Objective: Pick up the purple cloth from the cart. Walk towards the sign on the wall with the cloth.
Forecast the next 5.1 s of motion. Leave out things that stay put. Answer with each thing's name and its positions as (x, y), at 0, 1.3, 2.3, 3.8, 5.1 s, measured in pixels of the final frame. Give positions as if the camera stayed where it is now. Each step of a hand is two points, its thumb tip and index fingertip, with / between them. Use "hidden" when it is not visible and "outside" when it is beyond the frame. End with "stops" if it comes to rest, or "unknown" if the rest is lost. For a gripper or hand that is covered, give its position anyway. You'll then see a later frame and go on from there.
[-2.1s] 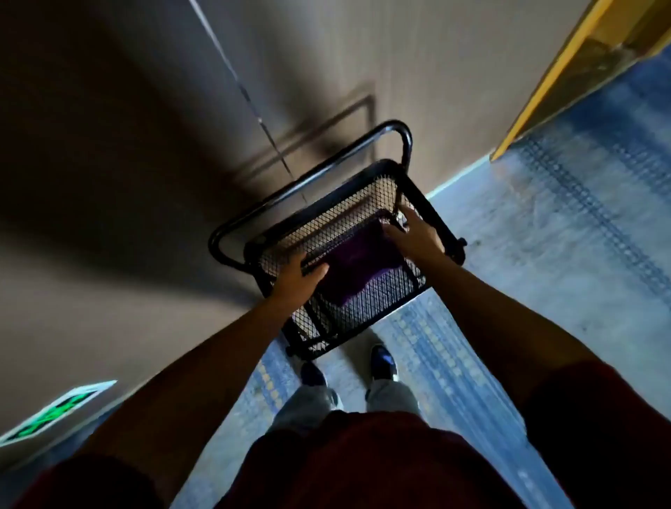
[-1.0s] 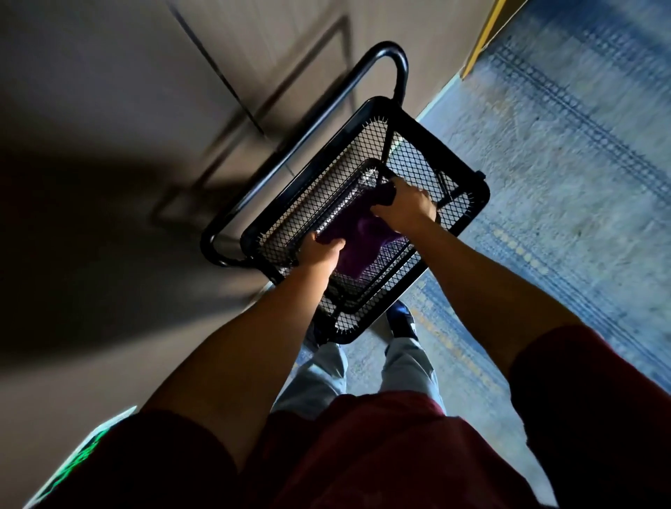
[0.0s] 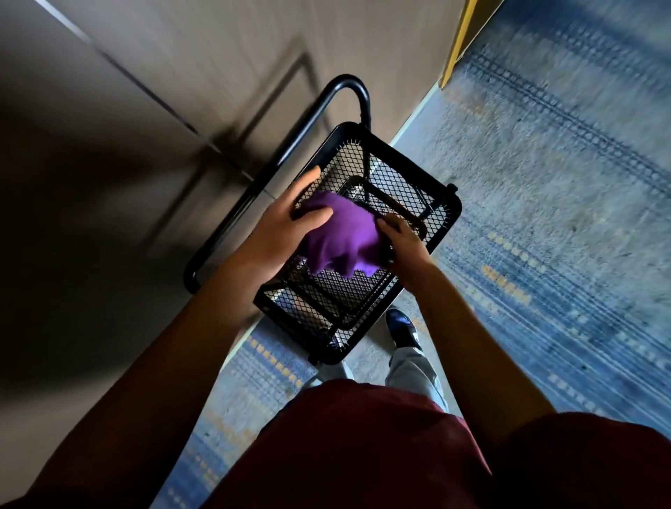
purple cloth: (342, 235) outside outside outside outside
left hand: (327, 214)/(324, 172) outside outside outside outside
right hand: (378, 223)/(380, 219) outside outside outside outside

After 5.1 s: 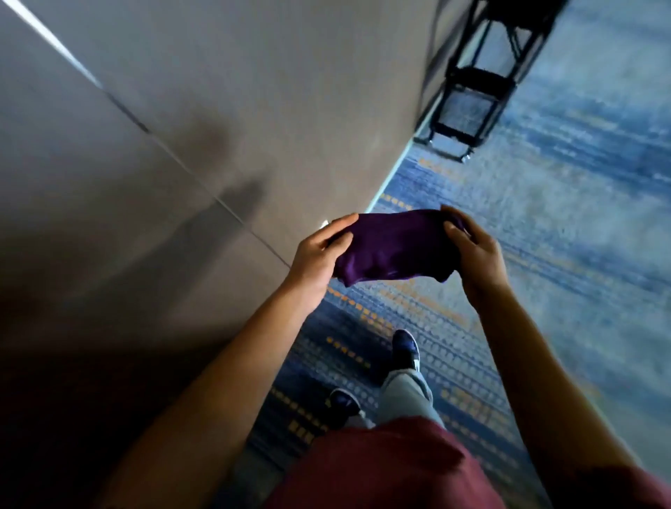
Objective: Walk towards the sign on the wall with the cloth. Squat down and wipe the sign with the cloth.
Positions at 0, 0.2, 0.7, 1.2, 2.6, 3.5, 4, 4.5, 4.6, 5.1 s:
purple cloth: (396, 246) (408, 281) (395, 318) (359, 305) (328, 291) (331, 309) (336, 311) (329, 303) (329, 302) (328, 295)
left hand: (353, 237)/(360, 216) (369, 261)/(377, 242) (371, 290)/(381, 278) (338, 284)/(347, 275) (314, 279)/(321, 273) (324, 288)/(331, 275) (329, 300)/(324, 279) (333, 299)/(331, 276) (333, 298)/(331, 277) (329, 287)/(319, 268)
right hand: (443, 228)/(439, 210) (454, 278)/(457, 257) (436, 331)/(438, 317) (396, 321)/(399, 307) (350, 288)/(347, 283) (338, 299)/(335, 286) (344, 298)/(339, 289) (339, 291)/(342, 275) (343, 289)/(350, 270) (332, 289)/(339, 270)

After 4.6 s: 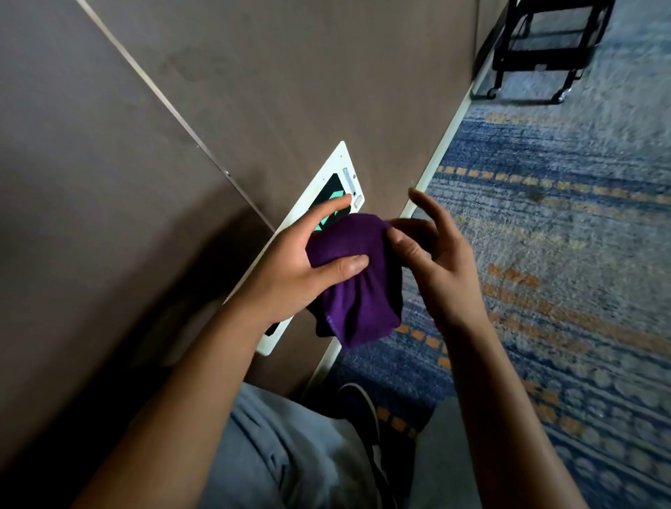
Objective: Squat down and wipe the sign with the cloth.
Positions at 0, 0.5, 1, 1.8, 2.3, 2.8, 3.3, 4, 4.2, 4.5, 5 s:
purple cloth: (359, 279) (352, 249) (334, 257) (379, 211) (382, 164) (365, 156) (338, 178) (357, 161) (333, 193) (311, 231) (342, 165)
left hand: (366, 256)/(356, 198) (349, 214)/(317, 166) (332, 214)/(308, 159) (339, 144)/(343, 106) (313, 115)/(325, 53) (307, 123)/(325, 83) (303, 125)/(322, 88) (297, 135)/(317, 103) (299, 138)/(322, 107) (298, 146)/(321, 113) (287, 165)/(312, 129)
right hand: (393, 233)/(408, 192) (361, 226)/(377, 181) (348, 233)/(358, 186) (393, 196)/(407, 166) (395, 154)/(418, 130) (368, 140)/(395, 128) (334, 176)/(356, 147) (356, 151)/(374, 133) (332, 186)/(342, 164) (312, 224)/(326, 195) (346, 152)/(365, 132)

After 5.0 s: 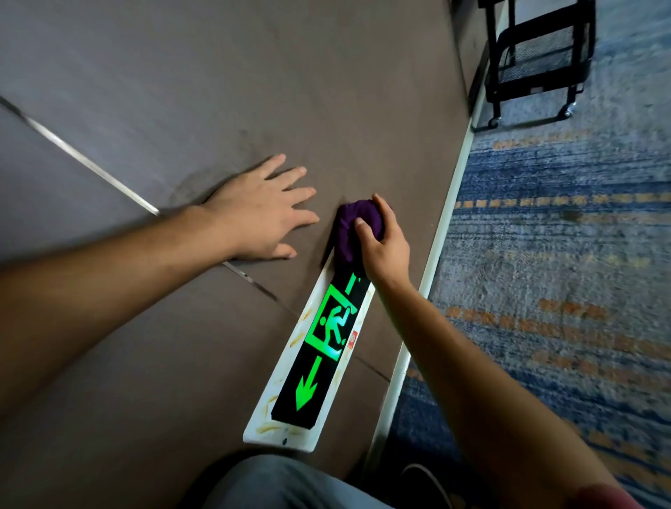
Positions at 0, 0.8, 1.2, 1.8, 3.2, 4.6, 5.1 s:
purple cloth: (358, 233) (371, 259) (339, 278) (346, 320) (318, 325) (300, 385) (295, 453)
left hand: (301, 250)/(321, 208) (291, 267)/(315, 223) (295, 268)/(317, 223) (271, 298)/(293, 247) (252, 332)/(276, 271) (219, 412)/(253, 338) (218, 412)/(251, 338)
right hand: (359, 220)/(374, 197) (374, 245)/(406, 218) (342, 264)/(350, 241) (344, 304)/(361, 275) (312, 317)/(330, 285) (299, 378)/(313, 334) (294, 476)/(284, 430)

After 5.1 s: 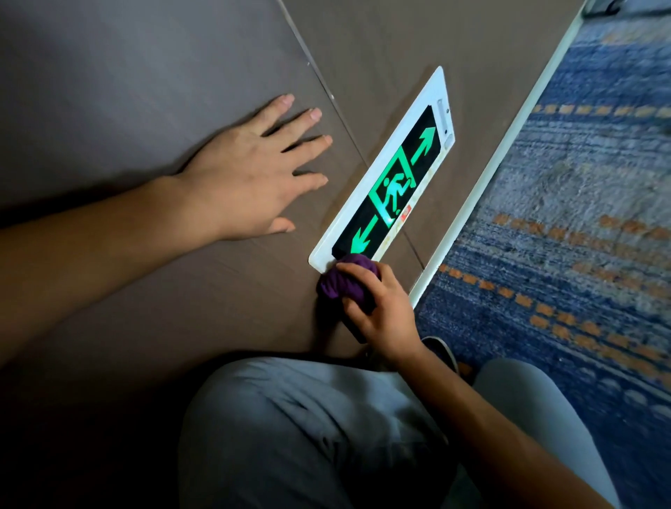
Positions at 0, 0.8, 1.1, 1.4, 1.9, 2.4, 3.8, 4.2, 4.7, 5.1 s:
purple cloth: (349, 284) (355, 297) (344, 251) (355, 281) (361, 266) (369, 295) (443, 199) (409, 230) (406, 251) (412, 228)
left hand: (297, 224)/(330, 167) (299, 229)/(332, 172) (296, 229)/(331, 172) (299, 231)/(336, 174) (298, 234)/(334, 179) (305, 236)/(340, 187) (388, 160)/(394, 126) (382, 174)/(400, 122) (367, 181)/(394, 132) (366, 183)/(396, 134)
right hand: (346, 301)/(341, 265) (353, 317)/(345, 280) (341, 260)/(346, 221) (347, 291)/(354, 257) (359, 272)/(370, 234) (365, 311)/(365, 278) (450, 184)/(466, 169) (410, 218)/(424, 201) (408, 242)/(423, 221) (411, 220)/(428, 200)

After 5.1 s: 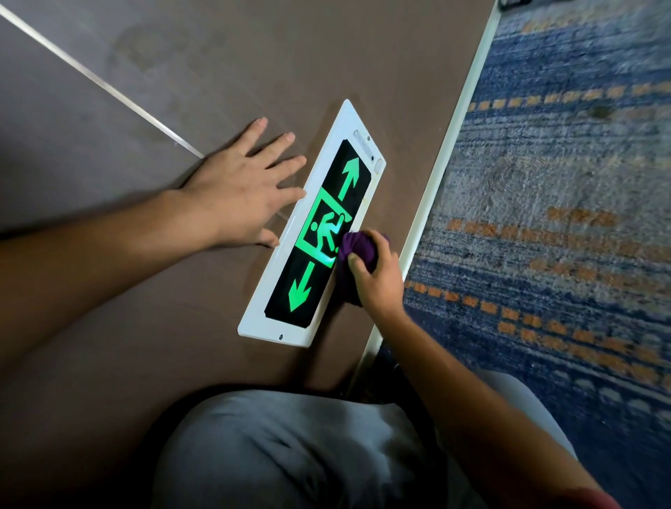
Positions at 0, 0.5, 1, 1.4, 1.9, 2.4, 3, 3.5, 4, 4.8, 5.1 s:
purple cloth: (355, 263) (350, 291) (394, 174) (366, 243) (387, 195) (387, 202) (351, 114) (390, 185) (331, 115) (313, 310) (303, 305)
left hand: (285, 238)/(309, 180) (290, 227)/(325, 159) (291, 219)/(330, 158) (292, 222)/(335, 163) (285, 218)/(330, 166) (276, 219)/(326, 175) (271, 217)/(315, 160) (275, 218)/(310, 164) (265, 221)/(293, 167) (244, 253)/(276, 193) (247, 257)/(277, 200)
right hand: (352, 255)/(366, 231) (350, 280)/(360, 254) (396, 161)/(419, 145) (365, 231)/(376, 214) (406, 167)/(402, 160) (400, 183)/(404, 172) (344, 114)/(356, 80) (389, 176)/(399, 156) (332, 114)/(343, 71) (307, 324)/(310, 290) (298, 307)/(299, 273)

